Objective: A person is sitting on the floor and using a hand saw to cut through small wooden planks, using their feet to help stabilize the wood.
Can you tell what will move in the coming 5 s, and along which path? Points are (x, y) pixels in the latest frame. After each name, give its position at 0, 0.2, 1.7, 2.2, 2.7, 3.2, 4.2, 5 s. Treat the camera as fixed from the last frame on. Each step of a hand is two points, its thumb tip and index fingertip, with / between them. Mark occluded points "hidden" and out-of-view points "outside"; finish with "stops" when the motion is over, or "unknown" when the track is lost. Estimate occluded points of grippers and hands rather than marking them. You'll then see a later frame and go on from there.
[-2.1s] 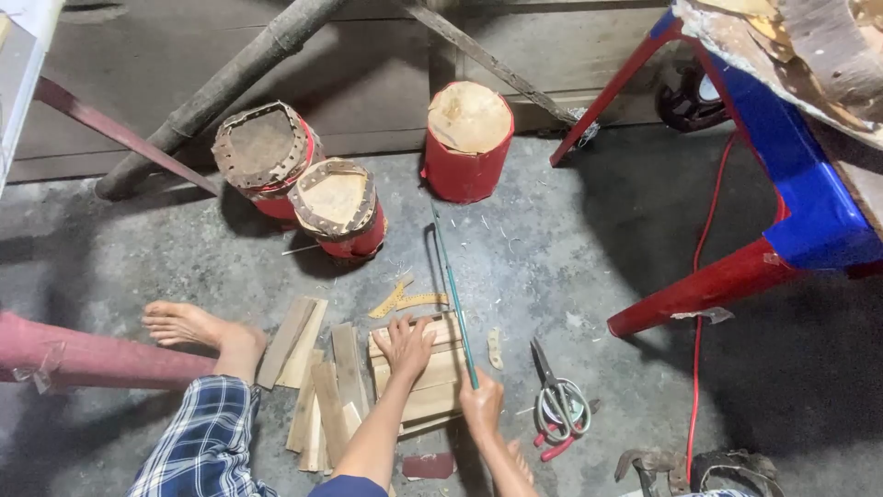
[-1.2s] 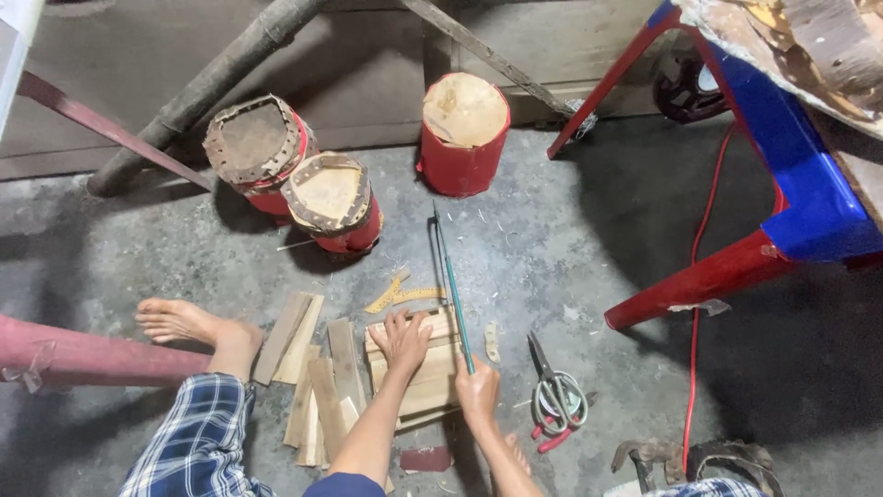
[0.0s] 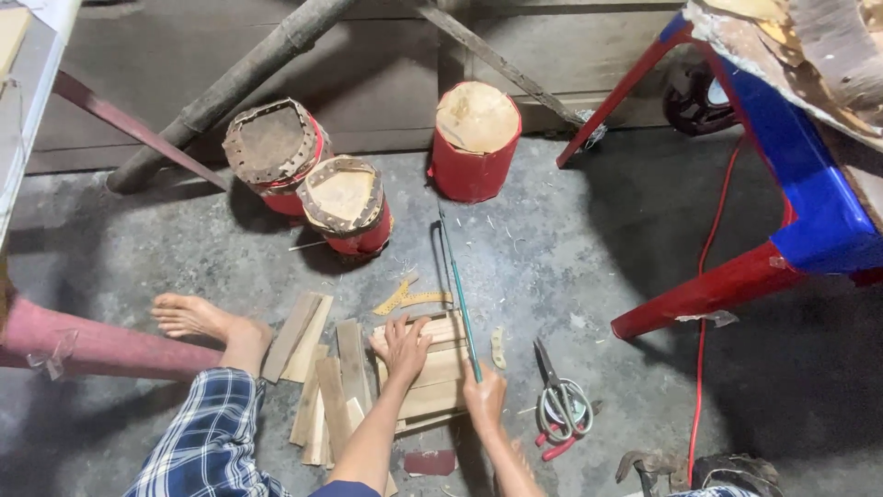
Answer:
teal-framed hacksaw: (461, 298) (455, 282) (460, 283) (458, 287) (446, 284) (446, 294) (449, 287) (445, 276)
right hand: (468, 363)/(468, 370) (460, 341)/(459, 355) (468, 350)/(465, 360) (467, 355)/(466, 357) (459, 348)/(454, 350) (459, 358)/(456, 368) (459, 349)/(458, 360) (455, 336)/(455, 348)

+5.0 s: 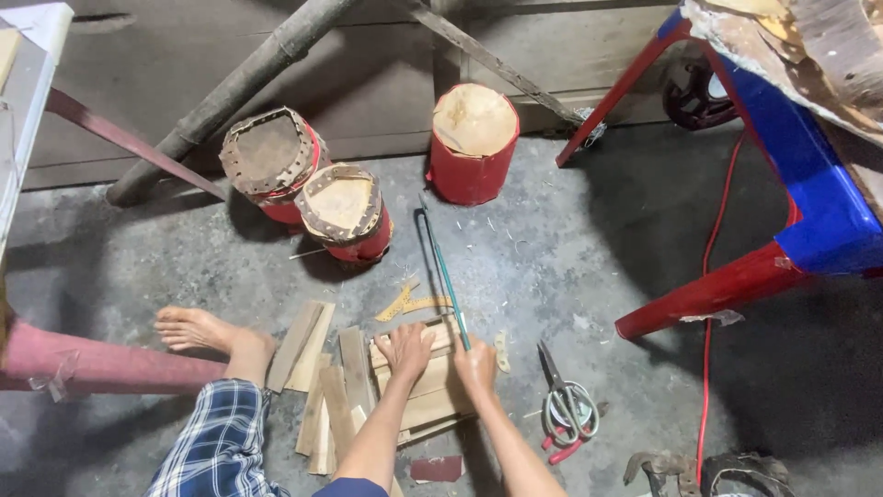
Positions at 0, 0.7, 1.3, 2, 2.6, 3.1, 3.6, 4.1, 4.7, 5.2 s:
teal-framed hacksaw: (446, 277) (454, 300) (456, 289) (459, 295) (463, 312) (457, 295) stops
left hand: (431, 333)/(422, 328) (432, 336)/(424, 332) (435, 338)/(428, 332) (436, 339)/(429, 332) (436, 337)/(431, 331) (435, 338)/(427, 331) (434, 341)/(426, 328) (425, 355)/(420, 325) (423, 355)/(421, 327) (433, 344)/(424, 329)
right hand: (456, 338)/(457, 351) (467, 370)/(468, 376) (464, 354)/(465, 361) (466, 358)/(467, 364) (475, 388)/(476, 389) (468, 367)/(466, 362) (469, 363)/(468, 367) stops

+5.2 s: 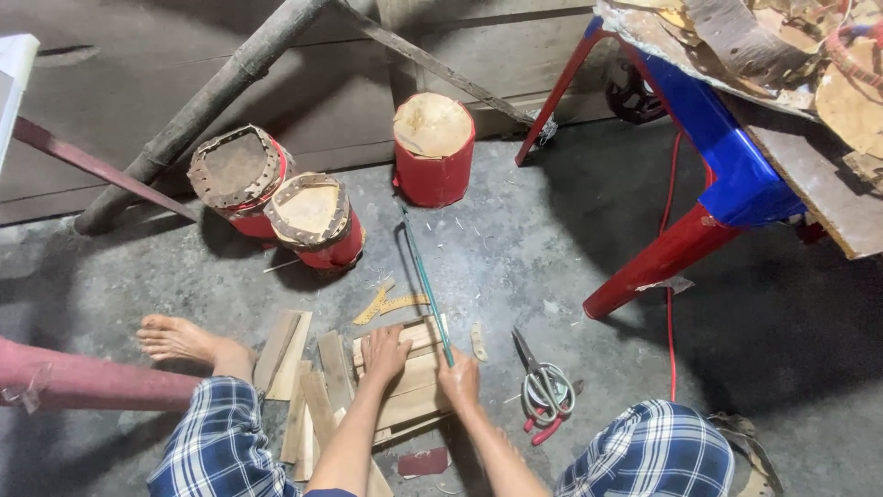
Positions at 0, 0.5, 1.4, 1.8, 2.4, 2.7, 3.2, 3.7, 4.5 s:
teal-framed hacksaw: (429, 290) (427, 291) (430, 302) (430, 302) (430, 297) (435, 307) (432, 307) (428, 293) (432, 300)
right hand: (438, 352)/(438, 363) (438, 355)/(439, 367) (444, 370)/(445, 369) (441, 365)/(443, 370) (442, 359)/(445, 368) (448, 375)/(449, 372) (447, 375)/(449, 376) (441, 355)/(443, 363) (447, 364)/(447, 372)

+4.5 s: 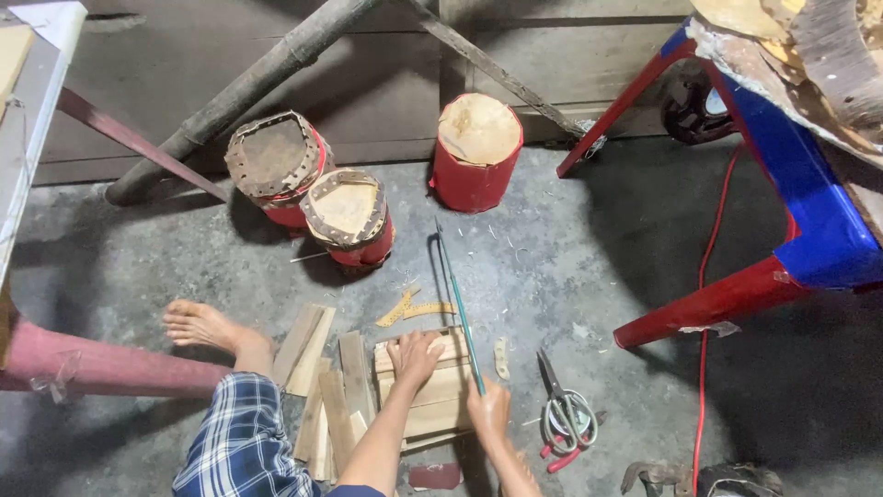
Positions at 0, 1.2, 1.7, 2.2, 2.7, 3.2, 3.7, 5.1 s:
teal-framed hacksaw: (462, 311) (463, 313) (465, 308) (461, 308) (453, 317) (452, 311) (445, 293) (447, 299)
right hand: (473, 379)/(472, 387) (474, 386)/(475, 387) (471, 377)/(472, 382) (469, 377)/(470, 385) (470, 390)/(471, 398) (466, 385)/(467, 391) (458, 360)/(459, 365) (462, 368)/(464, 373)

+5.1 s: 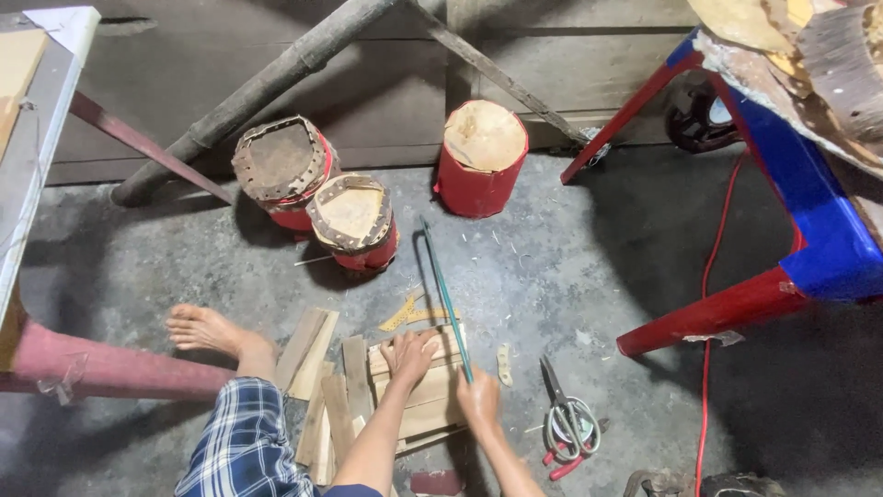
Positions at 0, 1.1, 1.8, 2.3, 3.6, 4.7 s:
teal-framed hacksaw: (447, 302) (448, 312) (451, 302) (452, 302) (463, 288) (452, 306)
left hand: (434, 343)/(435, 331) (431, 343)/(432, 331) (430, 342)/(432, 330) (432, 338)/(433, 328) (436, 335)/(431, 323) (452, 327)/(433, 325)
right hand: (462, 371)/(464, 376) (462, 384)/(461, 381) (465, 368)/(465, 373) (466, 373)/(465, 369) (478, 360)/(476, 378) (467, 373)/(467, 393)

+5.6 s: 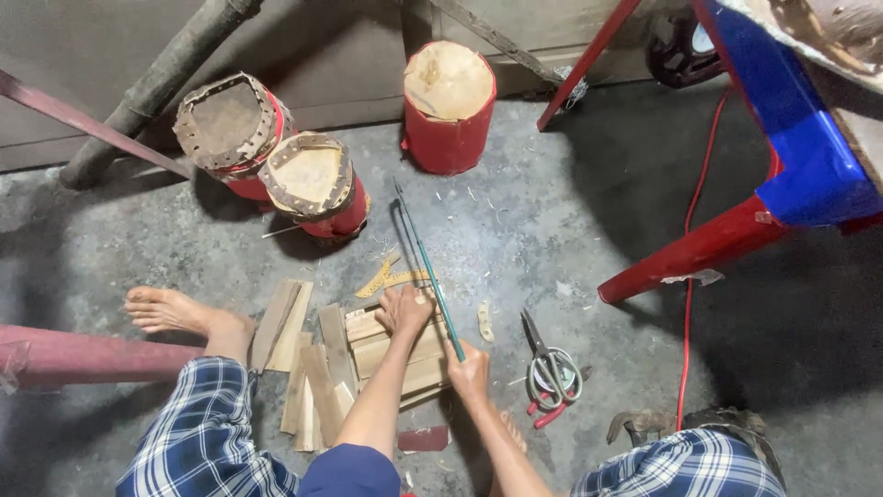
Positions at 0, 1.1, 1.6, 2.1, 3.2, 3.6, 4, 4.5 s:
left hand: (425, 295)/(417, 298) (420, 306)/(415, 301) (421, 307)/(417, 297) stops
right hand: (448, 340)/(450, 360) (449, 351)/(450, 357) (453, 357)/(454, 358) (447, 337)/(449, 342) (447, 336)/(447, 329) (448, 337)/(446, 348) (450, 343)/(454, 350) (456, 359)/(457, 367)

